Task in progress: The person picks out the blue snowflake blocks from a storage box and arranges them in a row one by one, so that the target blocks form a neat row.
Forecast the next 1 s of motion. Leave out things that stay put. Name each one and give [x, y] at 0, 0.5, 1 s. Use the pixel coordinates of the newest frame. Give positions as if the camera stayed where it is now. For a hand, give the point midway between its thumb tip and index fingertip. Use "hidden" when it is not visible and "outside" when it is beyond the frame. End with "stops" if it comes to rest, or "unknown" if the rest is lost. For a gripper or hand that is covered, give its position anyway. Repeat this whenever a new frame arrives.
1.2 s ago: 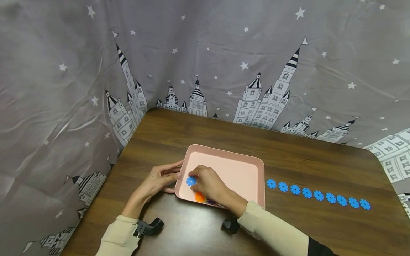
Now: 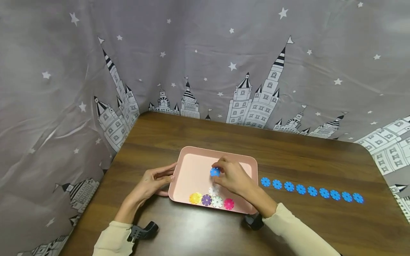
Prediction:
blue snowflake block: [215, 173] [271, 171] [330, 181]
right hand: [205, 172] [261, 170] [321, 179]

